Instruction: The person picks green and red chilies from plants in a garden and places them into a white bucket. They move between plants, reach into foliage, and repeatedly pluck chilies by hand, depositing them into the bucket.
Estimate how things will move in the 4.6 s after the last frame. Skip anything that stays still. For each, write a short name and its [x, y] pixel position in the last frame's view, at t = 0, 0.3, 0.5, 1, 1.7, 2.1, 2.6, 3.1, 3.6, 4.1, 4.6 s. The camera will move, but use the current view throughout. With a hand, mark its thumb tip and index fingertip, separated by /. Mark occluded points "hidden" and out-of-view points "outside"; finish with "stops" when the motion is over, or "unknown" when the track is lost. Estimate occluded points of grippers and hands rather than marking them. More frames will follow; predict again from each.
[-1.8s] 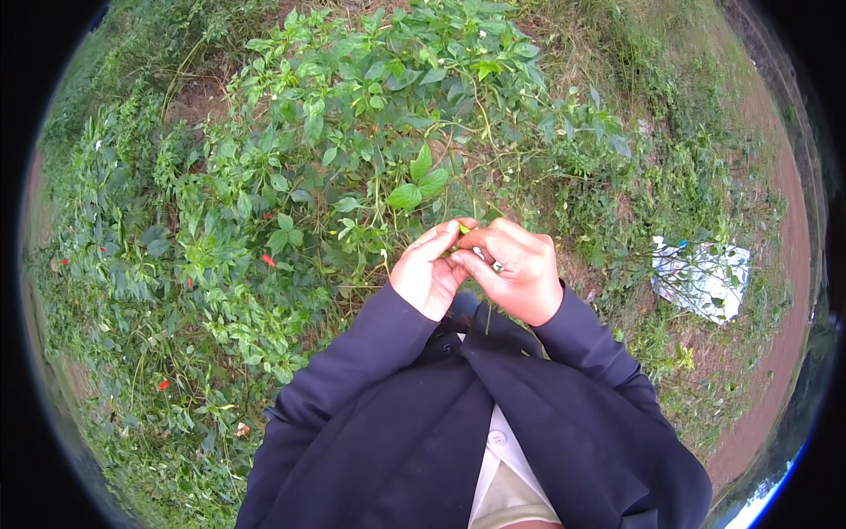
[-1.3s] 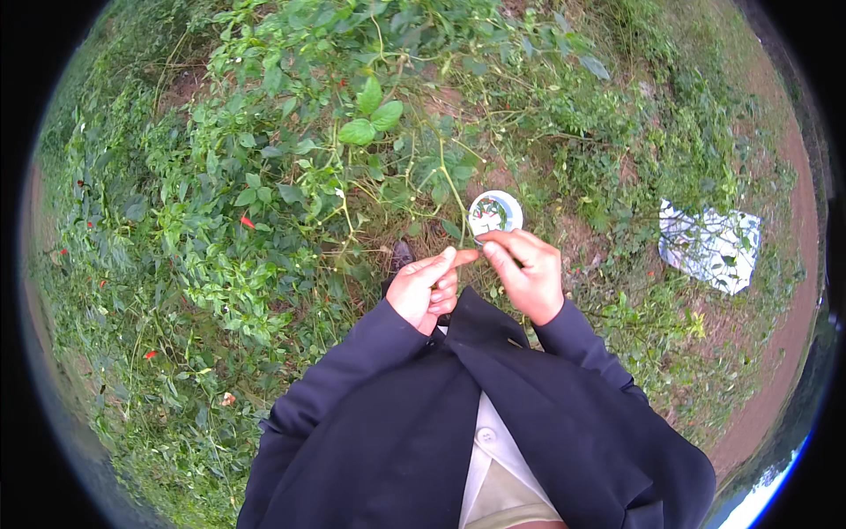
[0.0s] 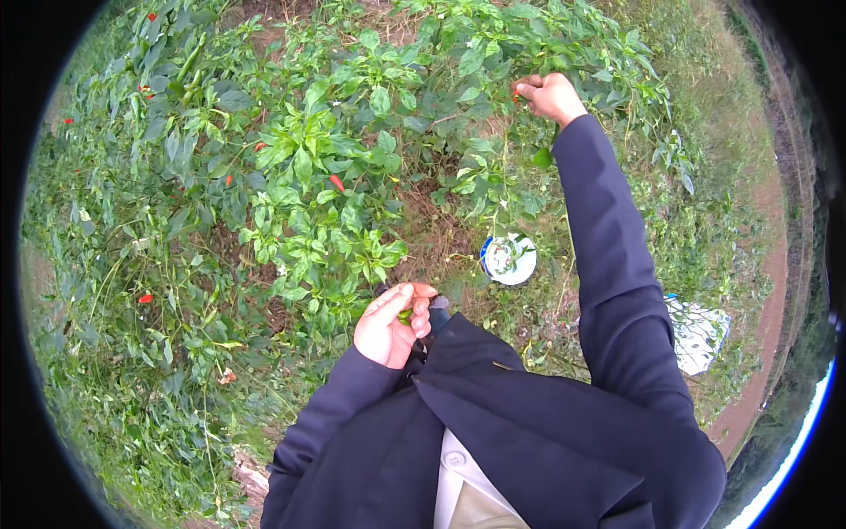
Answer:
small bunch of green chilies: [404, 315] [412, 303] hidden hidden hidden hidden hidden hidden hidden [481, 293] [460, 321]
small red chili: [516, 93] [543, 110] [553, 205] hidden hidden [501, 208] hidden hidden hidden hidden hidden
green chili with a leaf: hidden hidden hidden hidden hidden hidden [550, 221] [558, 230] [547, 224] [510, 280] [506, 311]
left hand: [406, 288]/[428, 291] [422, 271]/[442, 275] [458, 232]/[473, 236] [476, 312]/[463, 328] [417, 183]/[422, 180] [469, 160]/[475, 163] [486, 174]/[486, 171] [501, 198]/[499, 191] [493, 239]/[493, 232] [476, 273]/[484, 267] [488, 312]/[480, 296]
right hand: [517, 87]/[513, 88] [548, 99]/[536, 106] [550, 169]/[539, 183] [494, 310]/[498, 307] [442, 216]/[433, 210] [512, 177]/[502, 179] [557, 217]/[546, 208] [547, 227]/[544, 224] [558, 219]/[539, 212] [503, 278]/[487, 277] [495, 312]/[482, 314]

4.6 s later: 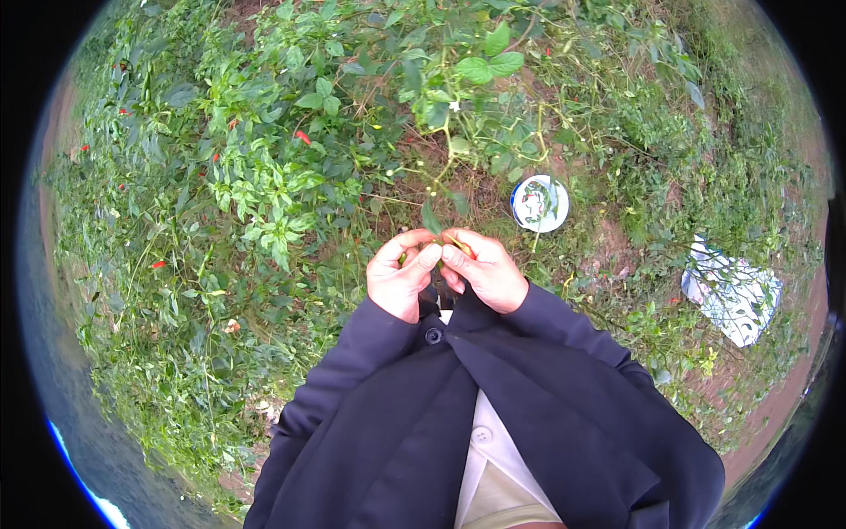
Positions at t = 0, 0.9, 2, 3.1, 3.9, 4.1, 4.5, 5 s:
small bunch of green chilies: [403, 258] [538, 266] hidden hidden hidden hidden hidden hidden
red chili: [159, 264] [159, 264] [159, 264] [159, 264] [159, 264] [159, 264] [179, 262] [204, 258]
left hand: [435, 248]/[428, 231] [418, 253]/[421, 256] [433, 292]/[444, 287] [180, 305]/[184, 298] [213, 266]/[220, 263] [228, 268]/[232, 268] [251, 275]/[247, 277] [215, 250]/[224, 243]
right hand: [443, 248]/[434, 251] [549, 259]/[535, 265] [583, 346]/[571, 351] [282, 315]/[280, 305] [212, 287]/[218, 269] [197, 307]/[205, 302] [206, 261]/[206, 252] [218, 255]/[224, 245]

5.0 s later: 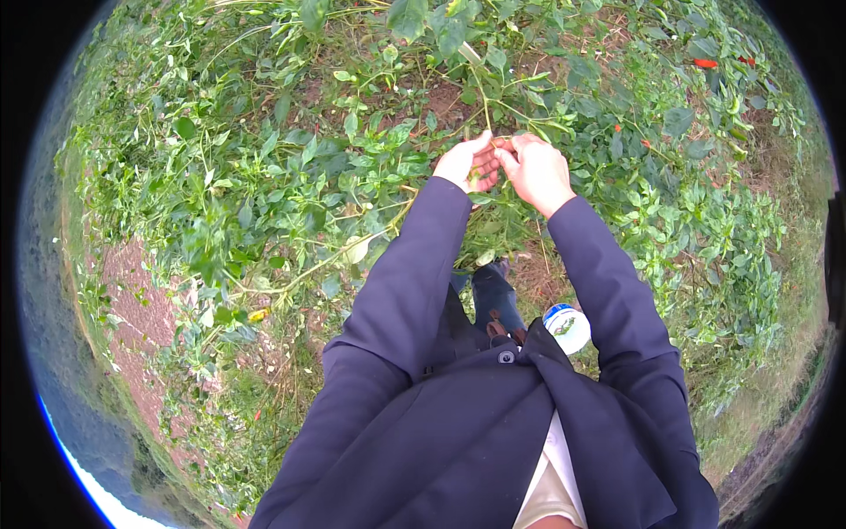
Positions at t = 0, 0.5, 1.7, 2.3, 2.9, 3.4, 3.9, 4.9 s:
red chili: [502, 143] hidden hidden hidden hidden hidden [578, 129] hidden
handful of green chilies: hidden [525, 148] hidden hidden [515, 162] [542, 140] [572, 116] hidden
left hand: [484, 132]/[497, 142] [477, 153]/[484, 158] [489, 129]/[475, 109] [516, 108]/[517, 108] [510, 118]/[511, 124] [513, 124]/[515, 128] [495, 147]/[490, 154] [481, 163]/[475, 172]
right hand: [500, 153]/[509, 152] [534, 138]/[529, 149] [505, 138]/[518, 143] [523, 136]/[529, 125] [509, 161]/[507, 176] [524, 145]/[540, 144] [563, 87]/[553, 103] [482, 100]/[488, 90]

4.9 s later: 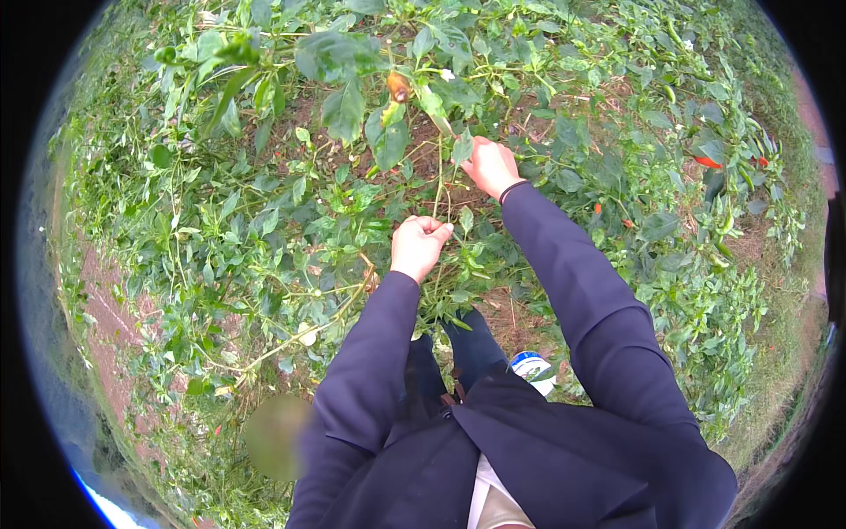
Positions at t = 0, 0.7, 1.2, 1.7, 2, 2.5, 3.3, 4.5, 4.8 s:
handful of green chilies: hidden [420, 154] [396, 195] [327, 181] [369, 176] [434, 255] [502, 302] [531, 136] [575, 159]
left hand: [449, 228]/[442, 236] [459, 229]/[449, 235] [468, 227]/[457, 230] [478, 234]/[469, 220] [477, 235]/[470, 228] [407, 229]/[413, 209] [489, 266]/[475, 269] [510, 145]/[505, 134] [490, 125]/[488, 117]
right hand: [461, 158]/[468, 148] [409, 164]/[406, 152] [379, 176]/[389, 200] [331, 176]/[337, 166] [353, 160]/[356, 171] [399, 253]/[399, 270] [469, 337]/[474, 335] [534, 122]/[537, 136] [575, 135]/[561, 144]

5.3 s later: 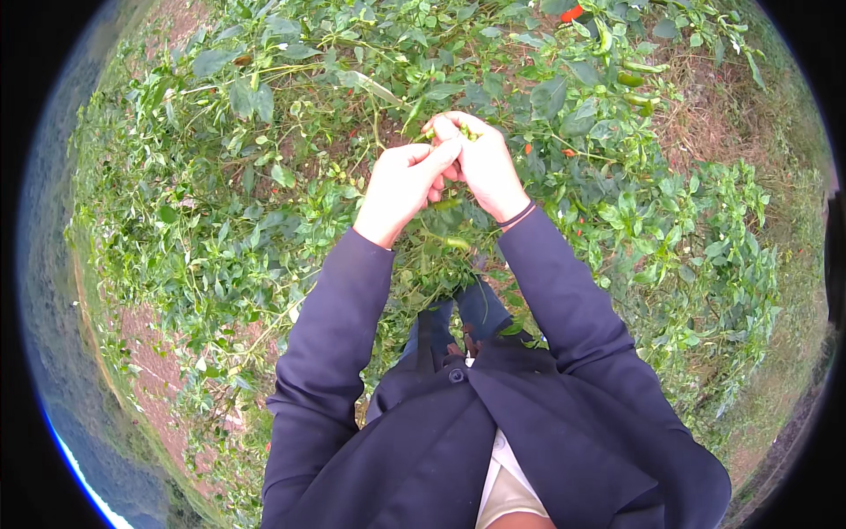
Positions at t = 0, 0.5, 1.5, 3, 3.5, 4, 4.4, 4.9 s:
handful of green chilies: [463, 132] [462, 163] [428, 122] [503, 165] [485, 183] [510, 223] [464, 204] [452, 270]
left hand: [450, 143]/[451, 172] [421, 167]/[441, 183] [416, 135]/[404, 126] [396, 142]/[398, 135] [442, 184]/[436, 166] [434, 173]/[438, 167] [438, 185]/[440, 178] [392, 208]/[401, 200]
right hand: [436, 125]/[427, 132] [466, 147]/[449, 147] [422, 106]/[418, 119] [497, 140]/[487, 150] [468, 162]/[460, 169] [513, 196]/[492, 206] [443, 201]/[451, 187] [457, 248]/[447, 260]

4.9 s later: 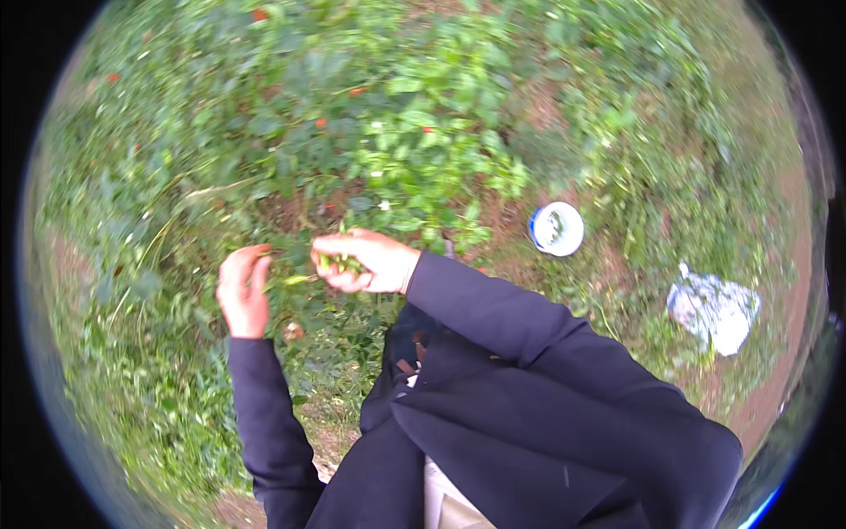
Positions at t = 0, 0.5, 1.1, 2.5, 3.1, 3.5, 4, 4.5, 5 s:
handful of green chilies: [338, 262] [577, 270] hidden hidden hidden hidden hidden hidden hidden
leafy chili branch: hidden hidden hidden [499, 290] [450, 331] [472, 313] [478, 306] [473, 228] [442, 314]
small green chili: hidden hidden hidden hidden hidden hidden [437, 210] [554, 189] [489, 179]
left hand: [265, 260]/[265, 249] [338, 282]/[324, 259] [370, 326]/[358, 314] [467, 297]/[470, 276] [420, 268]/[416, 265] [442, 255]/[442, 249] [439, 246]/[438, 245] [439, 244]/[446, 226] [403, 299]/[408, 280]
right hand: [325, 243]/[328, 259] [581, 254]/[575, 256] [511, 256]/[504, 255] [442, 248]/[429, 244] [422, 296]/[417, 291] [413, 226]/[423, 220] [434, 200]/[441, 200] [560, 179]/[551, 181] [501, 161]/[489, 166]

